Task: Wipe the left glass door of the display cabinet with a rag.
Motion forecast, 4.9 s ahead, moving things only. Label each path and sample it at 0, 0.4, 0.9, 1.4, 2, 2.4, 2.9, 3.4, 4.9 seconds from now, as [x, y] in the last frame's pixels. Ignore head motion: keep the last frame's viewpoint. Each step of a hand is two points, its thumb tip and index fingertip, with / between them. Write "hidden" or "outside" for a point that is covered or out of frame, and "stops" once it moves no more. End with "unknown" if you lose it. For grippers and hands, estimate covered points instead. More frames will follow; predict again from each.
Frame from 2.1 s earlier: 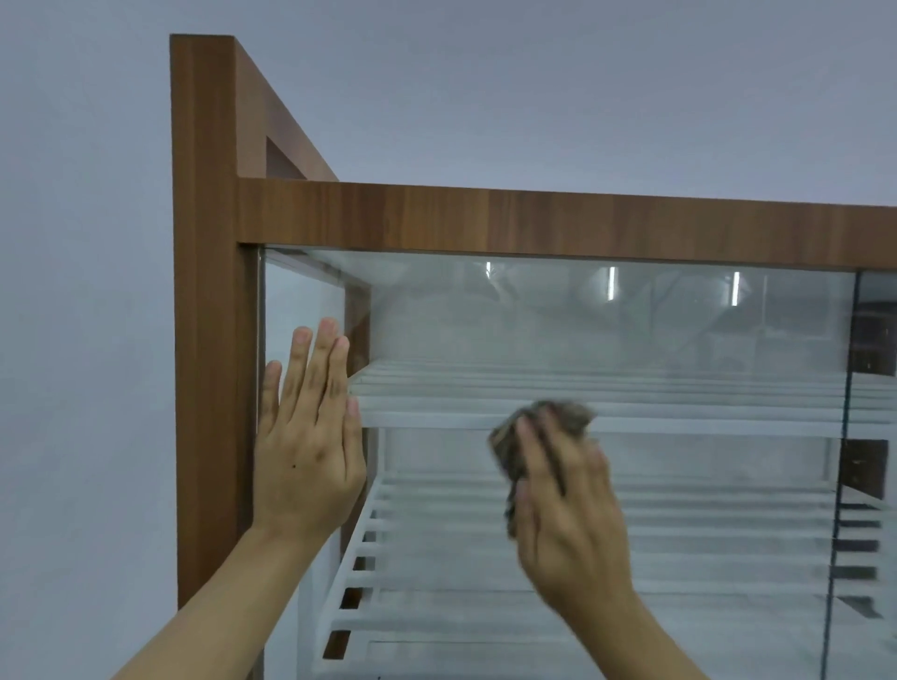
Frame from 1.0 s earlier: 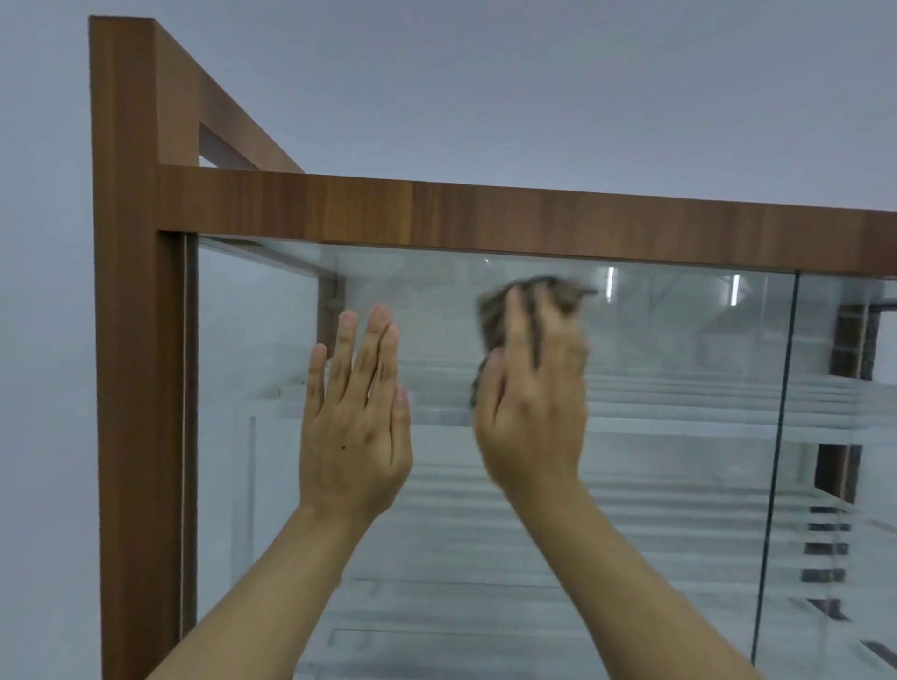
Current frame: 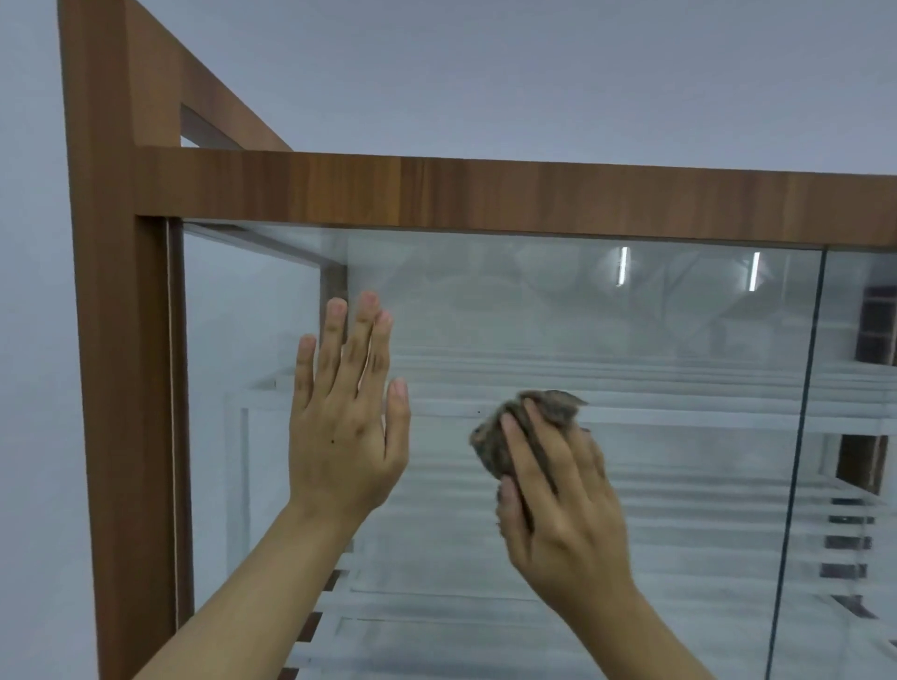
gray-brown rag: [523, 433] [498, 389] [619, 431] [710, 351] [598, 315] [675, 290] [637, 358] [712, 391] [804, 441]
left hand: [390, 377]/[372, 308] [390, 376]/[372, 309] [455, 369]/[441, 301] [499, 371]/[485, 306] [499, 370]/[485, 304] [502, 370]/[486, 304] [493, 374]/[481, 304] [631, 377]/[616, 311] [613, 450]/[595, 386]
right hand: [511, 465]/[517, 407] [499, 430]/[500, 371] [605, 462]/[610, 406] [686, 379]/[705, 328] [582, 358]/[599, 301] [648, 328]/[669, 273] [635, 405]/[636, 344] [717, 430]/[714, 370] [796, 469]/[796, 415]

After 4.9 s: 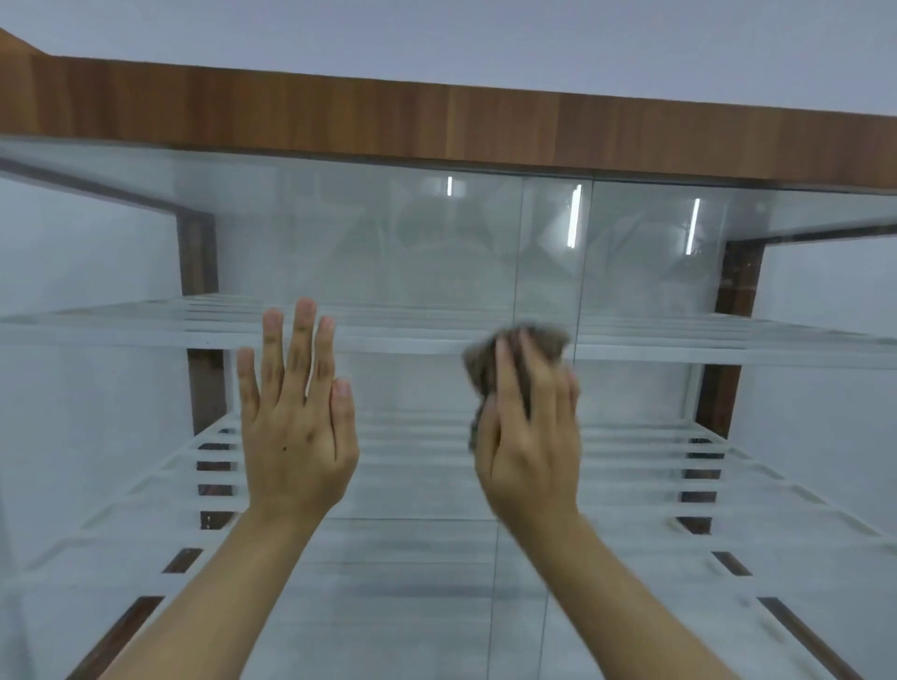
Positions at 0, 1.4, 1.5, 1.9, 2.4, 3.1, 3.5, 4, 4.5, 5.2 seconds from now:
gray-brown rag: [513, 365] [503, 465] [519, 360] [521, 420] [497, 408] [359, 530] [291, 491] [239, 533] [254, 544] [247, 364]
left hand: [331, 376]/[311, 313] [328, 437]/[311, 379] [326, 438]/[309, 378] [216, 465]/[202, 405] [211, 463]/[197, 408] [210, 464]/[202, 406] [157, 463]/[144, 404] [101, 466]/[89, 407] [102, 467]/[91, 407] [8, 456]/outside
right hand: [501, 390]/[511, 341] [492, 488]/[499, 438] [504, 385]/[520, 339] [501, 444]/[520, 399] [472, 425]/[504, 384] [347, 557]/[355, 502] [283, 525]/[287, 470] [223, 564]/[228, 506] [233, 570]/[241, 512] [223, 387]/[253, 342]

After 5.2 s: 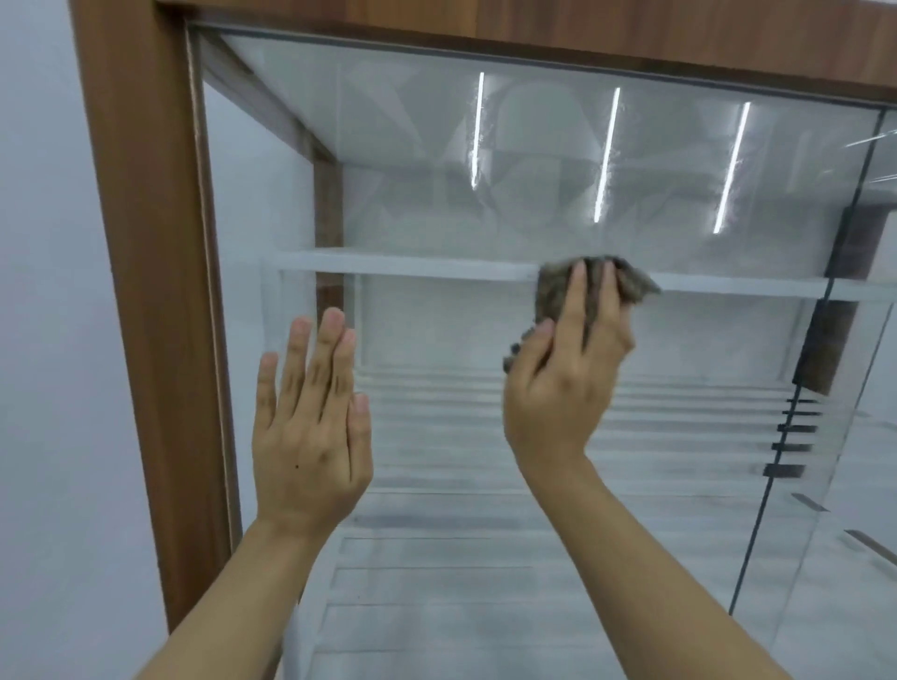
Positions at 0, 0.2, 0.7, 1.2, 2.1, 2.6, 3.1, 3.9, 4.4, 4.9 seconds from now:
gray-brown rag: [584, 296] [432, 400] [451, 461] [457, 462] [350, 415] [352, 438] [354, 436] [263, 284] [260, 368] [257, 459]
left hand: [350, 385]/[335, 321] [337, 377]/[326, 315] [339, 381]/[329, 317] [337, 379]/[322, 316] [248, 394]/[229, 325] [250, 396]/[228, 325] [216, 395]/[211, 325] [181, 391]/[170, 324] [182, 392]/[171, 325] [184, 408]/[167, 342]
right hand: [557, 320]/[585, 275] [422, 432]/[427, 379] [435, 488]/[441, 434] [439, 490]/[441, 434] [336, 447]/[344, 390] [334, 466]/[337, 409] [336, 465]/[341, 411] [255, 338]/[259, 274] [255, 419]/[242, 357] [268, 503]/[241, 449]

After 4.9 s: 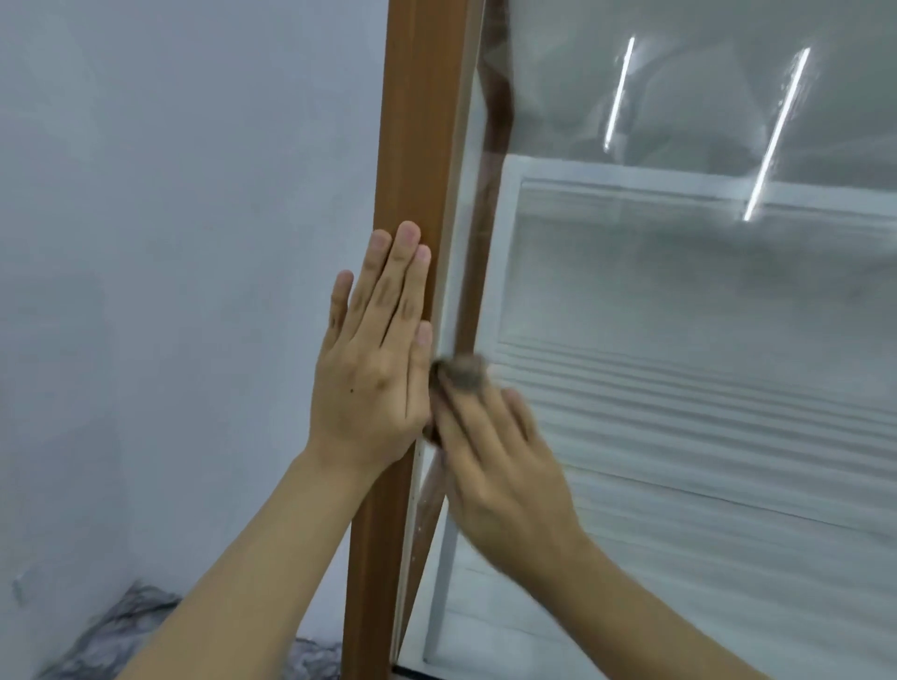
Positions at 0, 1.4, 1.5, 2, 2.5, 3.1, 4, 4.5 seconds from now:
gray-brown rag: [455, 388] [429, 537] [435, 488] [644, 425] [592, 384] [555, 501] [621, 537] [756, 523]
left hand: [412, 315]/[408, 242] [399, 443]/[392, 373] [397, 448]/[392, 373] [400, 456]/[390, 377] [400, 455]/[390, 377] [513, 492]/[519, 409] [518, 484]/[524, 407] [520, 471]/[518, 394]
right hand: [458, 439]/[447, 374] [426, 570]/[424, 519] [432, 525]/[435, 467] [610, 460]/[658, 386] [561, 414]/[604, 352] [547, 538]/[558, 479] [611, 578]/[624, 510] [738, 565]/[758, 487]

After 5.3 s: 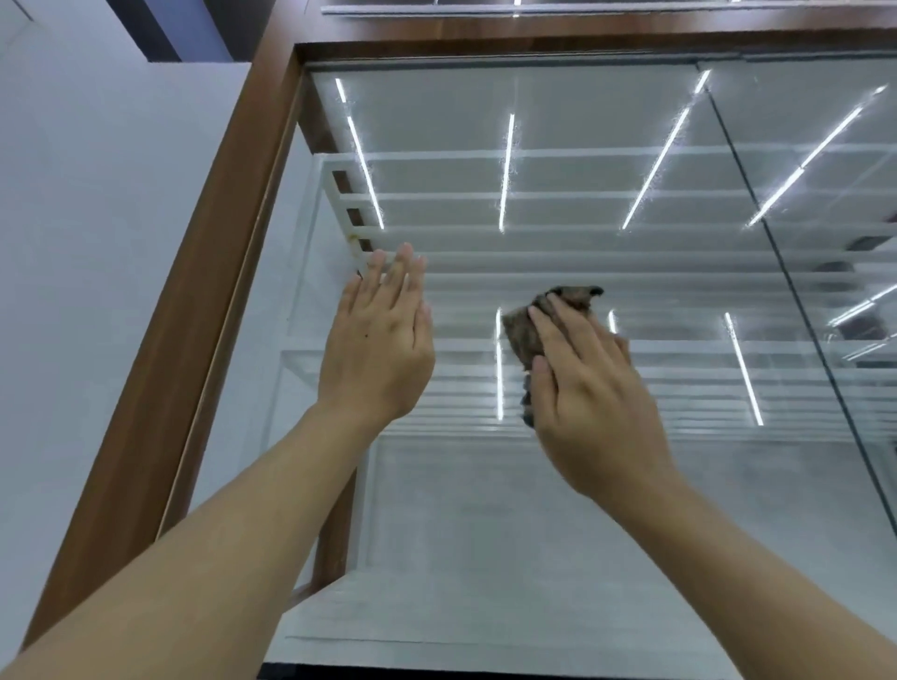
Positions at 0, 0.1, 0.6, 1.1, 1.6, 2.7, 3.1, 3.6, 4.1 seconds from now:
gray-brown rag: [547, 325] [610, 279] [628, 257] [649, 239] [635, 256] [753, 311] [795, 292] [808, 257] [793, 264]
left hand: [421, 301]/[413, 247] [423, 302]/[415, 247] [424, 302]/[416, 247] [424, 299]/[410, 246] [541, 308]/[526, 253] [539, 310]/[520, 254] [645, 324]/[616, 265] stops
right hand: [541, 359]/[538, 315] [599, 304]/[606, 267] [606, 274]/[620, 240] [627, 256]/[638, 222] [622, 277]/[624, 235] [743, 335]/[734, 289] [790, 310]/[785, 266] [804, 270]/[802, 229] [784, 279]/[780, 244]

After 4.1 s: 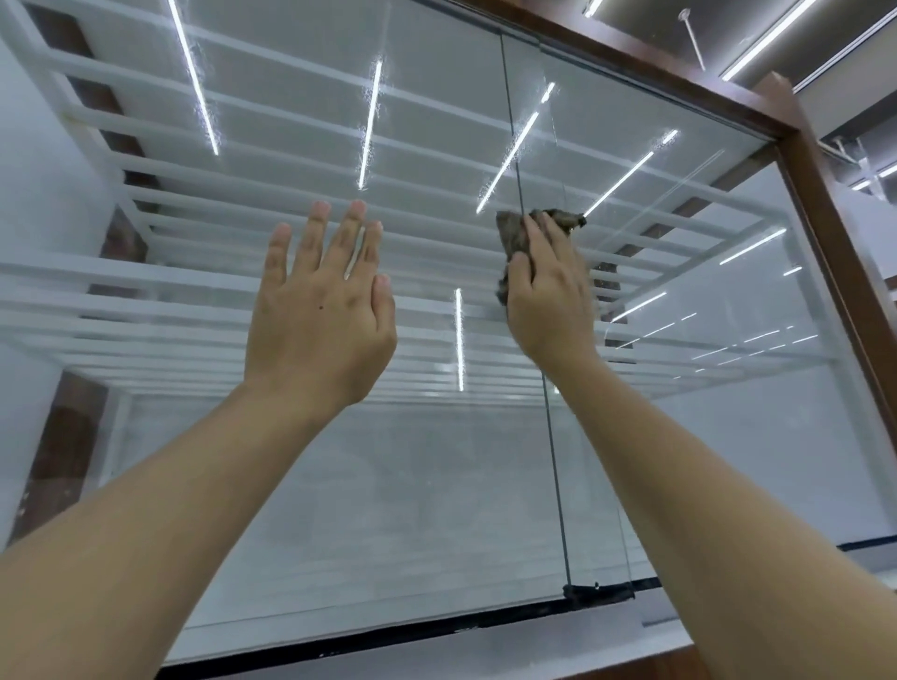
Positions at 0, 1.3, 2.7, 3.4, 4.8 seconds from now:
gray-brown rag: [531, 240] [488, 304] [391, 481] [308, 270] [85, 381]
left hand: [375, 271]/[365, 206] [359, 363]/[343, 294] [234, 345]/[244, 273] [10, 360]/[34, 278] outside
right hand: [520, 251]/[528, 220] [474, 330]/[487, 286] [377, 541]/[385, 443] [277, 290]/[319, 244] [55, 441]/[119, 355]

